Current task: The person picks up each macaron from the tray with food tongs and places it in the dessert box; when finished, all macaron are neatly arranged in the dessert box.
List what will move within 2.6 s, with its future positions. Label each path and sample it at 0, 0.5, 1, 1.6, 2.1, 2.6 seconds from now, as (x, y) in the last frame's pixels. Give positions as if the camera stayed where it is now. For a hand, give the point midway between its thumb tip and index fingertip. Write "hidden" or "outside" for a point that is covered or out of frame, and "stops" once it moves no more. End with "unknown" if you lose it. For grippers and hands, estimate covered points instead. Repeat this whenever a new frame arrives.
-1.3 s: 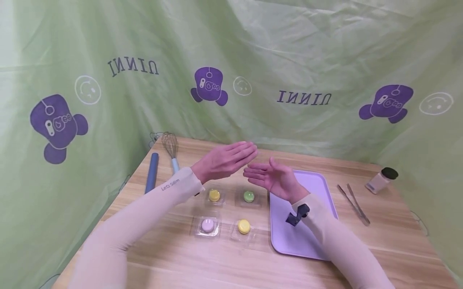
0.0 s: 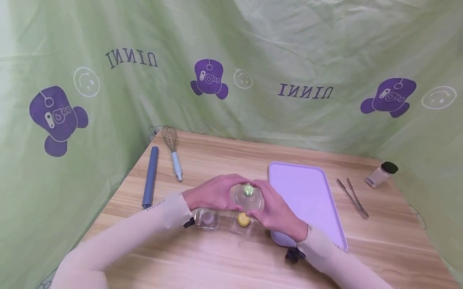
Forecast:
clear plastic dessert box lid: (247, 197) (244, 218) (243, 221) (246, 217) (250, 214) (250, 215)
clear dessert box with yellow macaron: (243, 222) (243, 222) (243, 223) (246, 217) stops
left hand: (247, 198) (243, 218) (240, 224) (244, 221) (249, 219) (249, 219)
right hand: (249, 200) (246, 220) (245, 226) (249, 221) (252, 219) (252, 218)

